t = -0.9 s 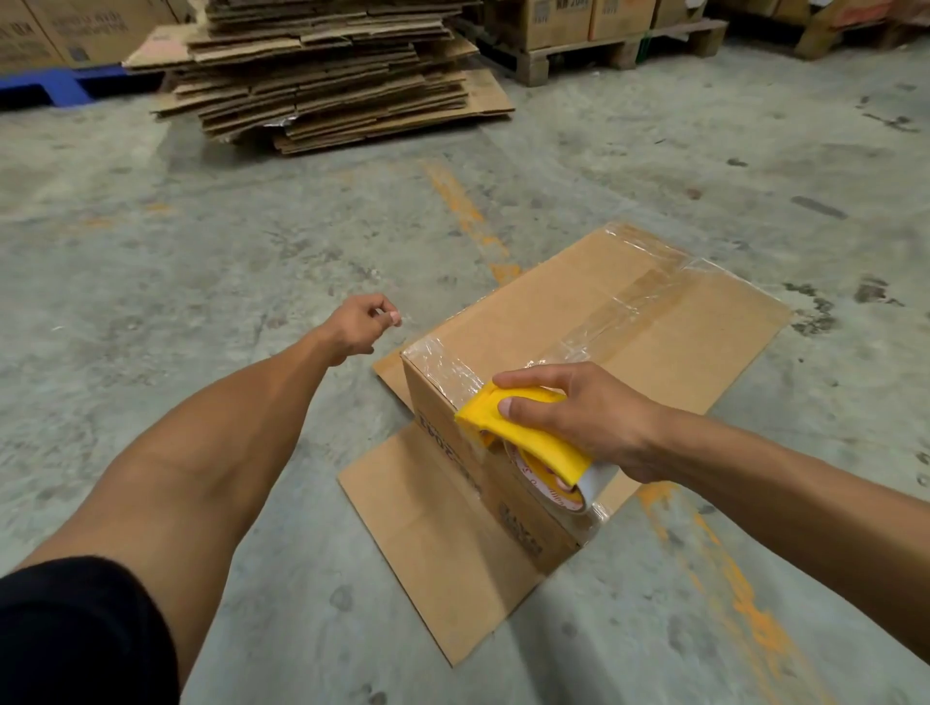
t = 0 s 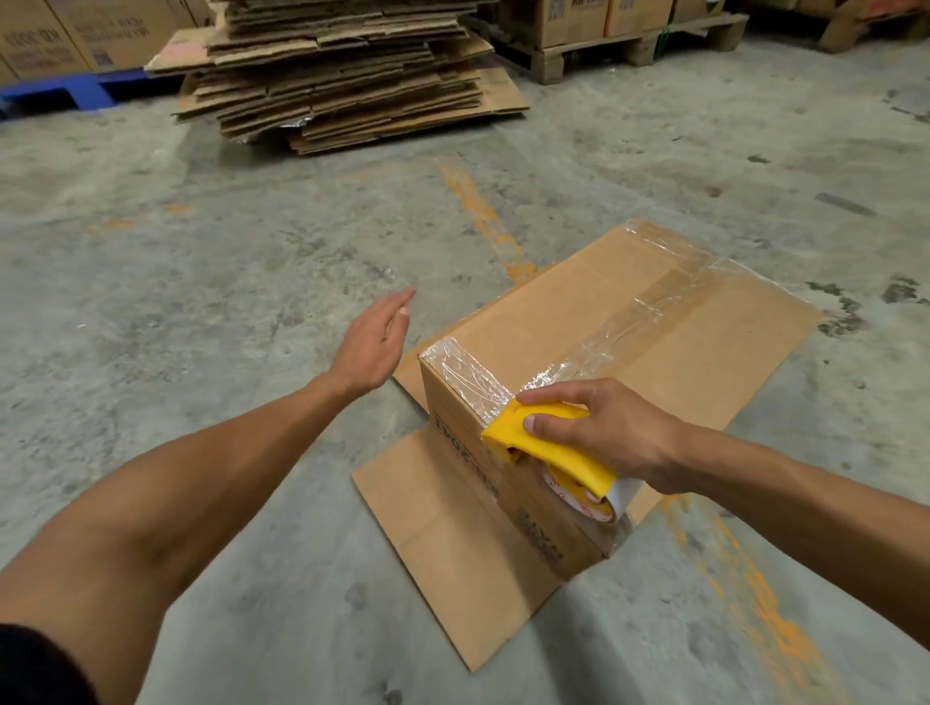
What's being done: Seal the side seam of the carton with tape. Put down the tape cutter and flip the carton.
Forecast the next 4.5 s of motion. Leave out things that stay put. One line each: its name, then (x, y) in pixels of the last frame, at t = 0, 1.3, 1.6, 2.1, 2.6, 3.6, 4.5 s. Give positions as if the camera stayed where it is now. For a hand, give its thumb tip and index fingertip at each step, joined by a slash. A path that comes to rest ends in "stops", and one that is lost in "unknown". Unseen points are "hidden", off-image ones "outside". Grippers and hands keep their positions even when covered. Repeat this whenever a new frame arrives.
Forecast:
brown cardboard carton: (610, 363) (610, 363) (610, 363) (610, 363) (586, 369) (493, 332) (494, 370)
yellow tape cutter with tape roll: (562, 455) (656, 540) (813, 675) outside (666, 643) (538, 572) (538, 572)
left hand: (404, 308)/(408, 287) (566, 444)/(604, 419) (566, 442)/(606, 418) (581, 441)/(614, 412) (554, 497)/(607, 440) (326, 346)/(315, 322) (350, 336)/(318, 333)
right hand: (523, 413)/(514, 395) (597, 477)/(579, 448) (728, 592)/(695, 555) (679, 677)/(680, 683) (625, 633)/(584, 572) (565, 353)/(554, 321) (603, 323)/(620, 316)

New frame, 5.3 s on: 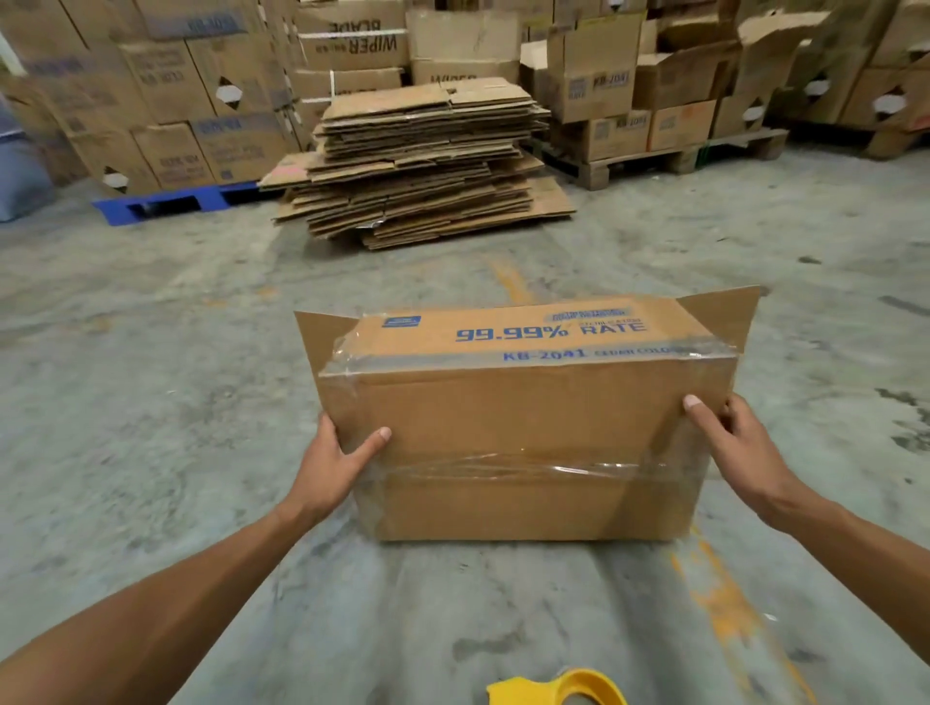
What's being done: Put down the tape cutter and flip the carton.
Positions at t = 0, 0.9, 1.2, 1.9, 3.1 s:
brown cardboard carton: (530, 422) (524, 420) (526, 424) (505, 380) (510, 416)
left hand: (389, 430)/(356, 402) (383, 347)/(368, 359) (385, 359)/(378, 373) (362, 419)/(304, 381) (396, 530)/(335, 475)
right hand: (688, 395)/(685, 391) (667, 337)/(662, 338) (671, 357)/(668, 336) (638, 409)/(683, 335) (638, 503)/(684, 431)

